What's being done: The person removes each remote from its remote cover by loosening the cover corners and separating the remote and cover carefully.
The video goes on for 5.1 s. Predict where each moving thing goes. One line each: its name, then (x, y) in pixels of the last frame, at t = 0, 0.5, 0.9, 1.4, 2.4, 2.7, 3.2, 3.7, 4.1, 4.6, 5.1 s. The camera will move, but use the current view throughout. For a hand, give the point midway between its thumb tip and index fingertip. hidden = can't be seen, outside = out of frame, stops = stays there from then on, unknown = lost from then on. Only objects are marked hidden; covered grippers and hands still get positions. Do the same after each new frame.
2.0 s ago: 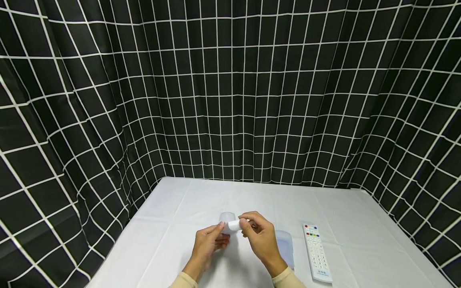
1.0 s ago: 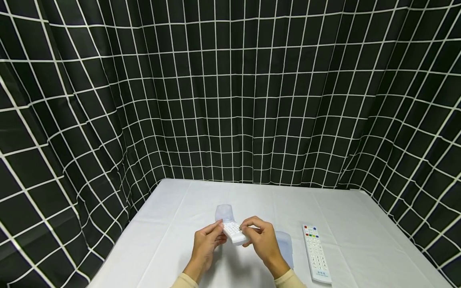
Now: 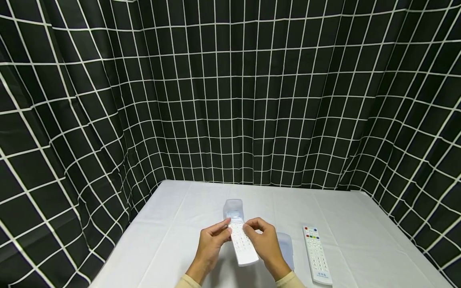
white remote control: (241, 238) (243, 243) (244, 245) (244, 248) (240, 249) (241, 249) (245, 251) (244, 253) (243, 251) (246, 250) (249, 251)
translucent silicone remote cover: (233, 211) (237, 212) (238, 214) (237, 217) (232, 219) (232, 218) (236, 220) (235, 222) (233, 221) (237, 221) (238, 220)
left hand: (235, 225) (239, 227) (235, 222) (232, 219) (226, 217) (226, 216) (231, 220) (229, 221) (228, 219) (231, 220) (235, 214)
right hand: (249, 226) (252, 226) (253, 228) (252, 231) (251, 237) (251, 238) (253, 238) (254, 242) (253, 241) (254, 238) (255, 235)

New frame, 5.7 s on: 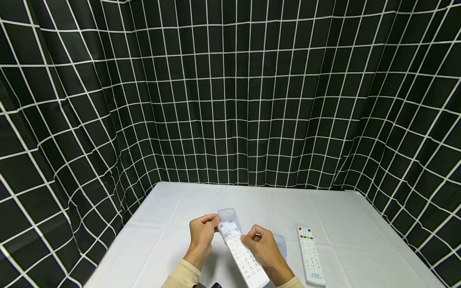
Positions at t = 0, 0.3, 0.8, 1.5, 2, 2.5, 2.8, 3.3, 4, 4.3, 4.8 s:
white remote control: (241, 254) (241, 254) (241, 256) (241, 258) (242, 259) (253, 255) (251, 250) (246, 245) (237, 246) (234, 249) (232, 254)
translucent silicone remote cover: (228, 222) (227, 223) (225, 223) (222, 223) (221, 221) (205, 217) (210, 222) (208, 226) (205, 234) (204, 237) (204, 242)
left hand: (224, 218) (222, 218) (219, 218) (216, 219) (215, 217) (204, 210) (207, 215) (205, 218) (203, 225) (202, 227) (202, 231)
right hand: (248, 240) (248, 242) (248, 244) (248, 248) (249, 248) (259, 243) (259, 238) (257, 233) (248, 235) (245, 240) (243, 243)

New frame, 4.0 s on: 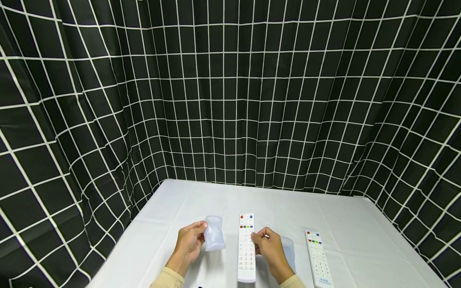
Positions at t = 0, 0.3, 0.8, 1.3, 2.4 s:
white remote control: (246, 247) (243, 250) (240, 254) stops
translucent silicone remote cover: (214, 234) (213, 237) (212, 241) (212, 244) hidden
left hand: (212, 224) (211, 227) (211, 231) (211, 233) unknown
right hand: (258, 237) (254, 241) (251, 244) (249, 245) unknown

